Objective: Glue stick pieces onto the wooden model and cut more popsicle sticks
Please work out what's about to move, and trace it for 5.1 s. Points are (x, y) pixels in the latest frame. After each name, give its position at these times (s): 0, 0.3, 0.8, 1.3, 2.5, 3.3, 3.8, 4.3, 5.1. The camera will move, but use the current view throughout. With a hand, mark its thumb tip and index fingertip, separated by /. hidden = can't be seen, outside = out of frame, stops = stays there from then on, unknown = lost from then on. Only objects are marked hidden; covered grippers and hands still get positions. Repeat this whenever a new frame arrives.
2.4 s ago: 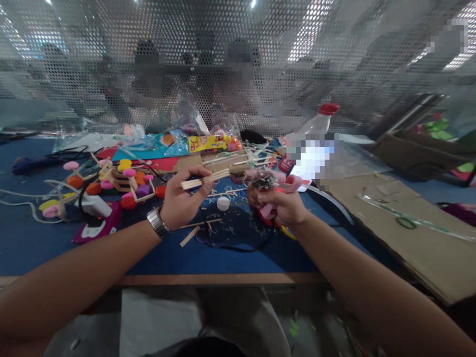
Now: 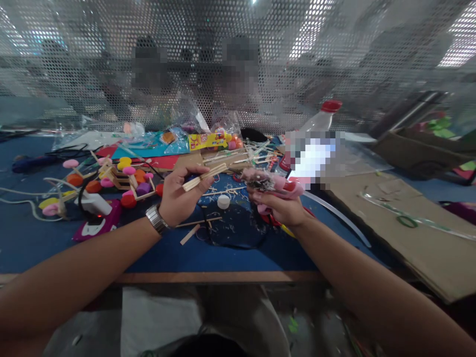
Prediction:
wooden stick model with blue cap: (204, 178) (203, 177) (205, 177) (205, 178) (204, 176) (203, 175) (199, 173) (202, 176) (213, 188)
pink hot glue gun: (276, 184) (275, 185) (275, 185) (275, 185) (269, 183) (252, 182) (244, 181) (239, 182) (286, 176)
white bottle cap: (224, 201) (224, 201) (224, 201) (224, 201) (224, 201) (224, 201) (224, 201) (225, 199) (248, 181)
left hand: (215, 178)/(208, 172) (216, 178)/(208, 173) (217, 177)/(209, 173) (219, 178)/(211, 174) (217, 177)/(210, 174) (215, 173)/(207, 173) (208, 172)/(202, 169) (209, 175)/(206, 173) (219, 191)/(216, 188)
right hand: (249, 195)/(245, 188) (248, 194)/(243, 178) unknown

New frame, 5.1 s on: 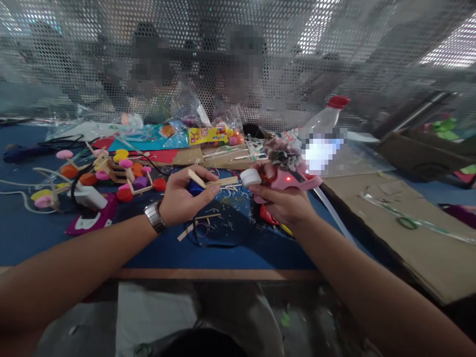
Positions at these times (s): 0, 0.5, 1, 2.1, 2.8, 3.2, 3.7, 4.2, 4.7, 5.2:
pink hot glue gun: (289, 174) (282, 178) (283, 178) (269, 179) stops
white bottle cap: (250, 178) (246, 183) (247, 184) (239, 188) stops
left hand: (219, 187)/(215, 183) (221, 191)/(217, 186) (221, 192)/(216, 188) (196, 162)/(218, 178) (184, 155)/(222, 176) (184, 154)/(221, 178) (191, 154)/(218, 173) (199, 157)/(215, 179) (199, 157)/(214, 181) (201, 158)/(213, 182)
right hand: (246, 189)/(267, 179) (243, 197)/(264, 184) (244, 197)/(264, 184) (235, 196)/(246, 186) stops

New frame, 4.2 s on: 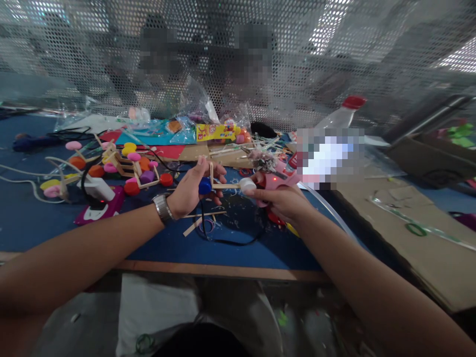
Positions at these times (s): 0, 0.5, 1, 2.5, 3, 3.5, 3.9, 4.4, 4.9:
wooden stick model with blue cap: (218, 185) (218, 185) (218, 185) (226, 183) (229, 187) (237, 185) (233, 179) (228, 176) (222, 179)
pink hot glue gun: (277, 178) (277, 178) (277, 178) (284, 172) (283, 172) (285, 171) (286, 170) (288, 170) (284, 174)
white bottle cap: (248, 186) (248, 186) (247, 186) (253, 178) (251, 175) (254, 173) (257, 172) (257, 172) (252, 178)
left hand: (210, 151)/(224, 175) (211, 151)/(223, 177) (212, 152)/(222, 178) (225, 201)/(229, 169) (226, 206)/(241, 177) (233, 197)/(242, 179) (224, 186)/(233, 173) (228, 180)/(227, 173) (231, 182)/(227, 178)
right hand: (244, 192)/(257, 184) (243, 191)/(256, 185) (243, 191)/(256, 185) (249, 186)/(258, 176) (251, 182)/(260, 175) (257, 178)/(262, 172) (260, 175)/(265, 171) (261, 176)/(266, 172) (252, 184)/(260, 176)

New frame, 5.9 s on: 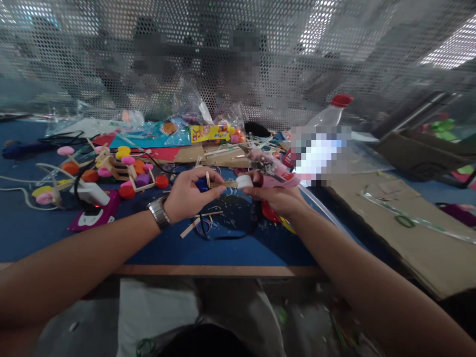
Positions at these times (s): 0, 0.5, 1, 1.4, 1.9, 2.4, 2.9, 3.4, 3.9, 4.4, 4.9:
left hand: (225, 188)/(222, 185) (225, 188)/(222, 186) (225, 188)/(222, 186) (224, 188)/(222, 186) (224, 188)/(221, 186) (224, 189)/(218, 189) (224, 189)/(217, 189) (225, 188)/(215, 189) (226, 182)/(214, 179) stops
right hand: (240, 191)/(255, 183) (239, 191)/(255, 184) (238, 191)/(254, 184) (238, 191)/(254, 185) (238, 192)/(255, 185) (239, 190)/(254, 183) (238, 191)/(254, 183) (241, 188)/(256, 182) (249, 175)/(253, 178) (249, 175)/(260, 175) (249, 176)/(260, 174)

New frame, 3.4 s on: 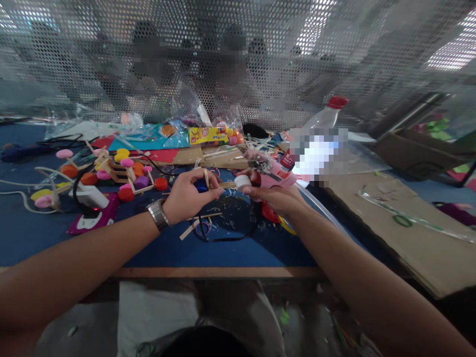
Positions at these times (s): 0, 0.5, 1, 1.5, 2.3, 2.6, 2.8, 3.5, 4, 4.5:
left hand: (224, 189)/(214, 191) (225, 184)/(213, 181) (225, 183)/(214, 178) (226, 185)/(214, 178) (200, 150)/(210, 174) (206, 160)/(210, 173) (206, 156)/(211, 173) (214, 195)/(214, 174) (215, 193)/(213, 174) (224, 194)/(218, 177)
right hand: (240, 190)/(255, 183) (247, 176)/(252, 179) (248, 176)/(258, 177) (247, 178)/(258, 176) (249, 178)/(259, 177) (249, 178)/(257, 176) (250, 176)/(256, 177) (244, 185)/(252, 177) (243, 190)/(259, 179) (242, 193)/(259, 180)

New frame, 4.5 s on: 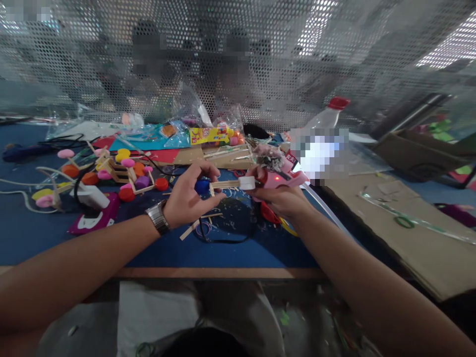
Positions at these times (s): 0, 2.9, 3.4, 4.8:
right hand: (243, 193)/(260, 180) (241, 194)/(254, 182) (243, 191)/(256, 181) (252, 181)/(260, 181)

